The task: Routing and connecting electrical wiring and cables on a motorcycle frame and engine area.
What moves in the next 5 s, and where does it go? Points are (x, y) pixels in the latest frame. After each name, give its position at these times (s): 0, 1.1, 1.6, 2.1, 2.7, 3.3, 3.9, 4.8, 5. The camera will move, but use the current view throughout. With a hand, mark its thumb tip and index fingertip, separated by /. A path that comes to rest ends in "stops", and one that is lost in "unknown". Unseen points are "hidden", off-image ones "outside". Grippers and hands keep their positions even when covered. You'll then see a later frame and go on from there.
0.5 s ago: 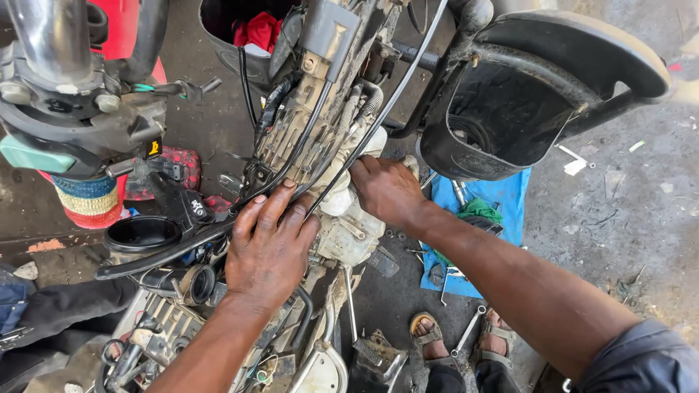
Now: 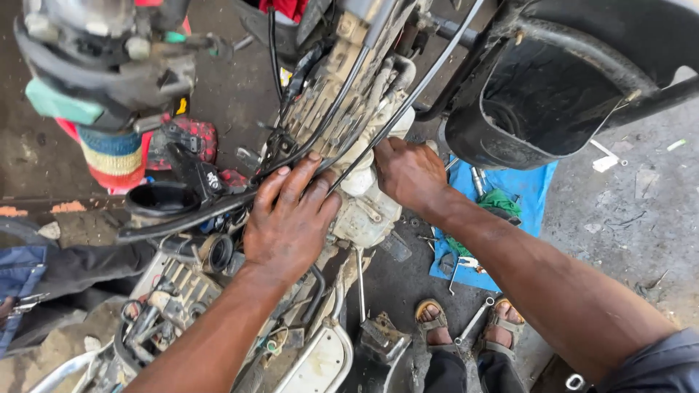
black spark plug lead with cap: (319, 129) (319, 129) (320, 142) (331, 169) (377, 156) (344, 145) (322, 139) (377, 144) (376, 139)
left hand: (334, 200)/(329, 196) (322, 214)/(332, 202) (237, 185)/(258, 175) (211, 285)/(242, 244) (422, 249)/(419, 239) (393, 229)/(397, 205) (369, 158)/(368, 137) (320, 183)/(302, 183) (325, 162)/(314, 166)
right hand: (379, 164)/(384, 160) (381, 162)/(386, 164) (378, 160)/(385, 168) (415, 269)/(414, 279) (384, 265)/(375, 247) (376, 150)/(383, 112) (382, 134)/(379, 90) (398, 160)/(390, 146) (390, 155)/(390, 153)

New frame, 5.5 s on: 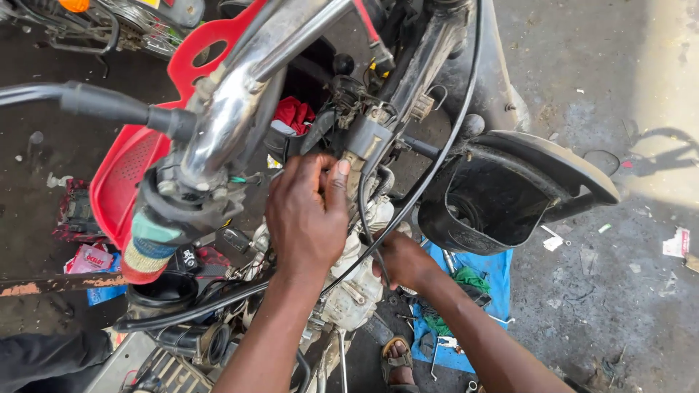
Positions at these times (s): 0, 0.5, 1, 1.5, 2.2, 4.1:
chrome motorcycle handlebar: (273, 44) (273, 44) (273, 44) (273, 44) (273, 44) outside
left hand: (342, 162)/(335, 166) (339, 164)/(333, 172) (336, 165)/(333, 175) (338, 163)/(330, 173) (336, 162)/(329, 172) (319, 155)/(312, 157)
right hand: (376, 252)/(370, 243) (365, 255)/(369, 251) (370, 244)/(366, 247) (376, 259)/(380, 264) (373, 256)/(371, 253) outside

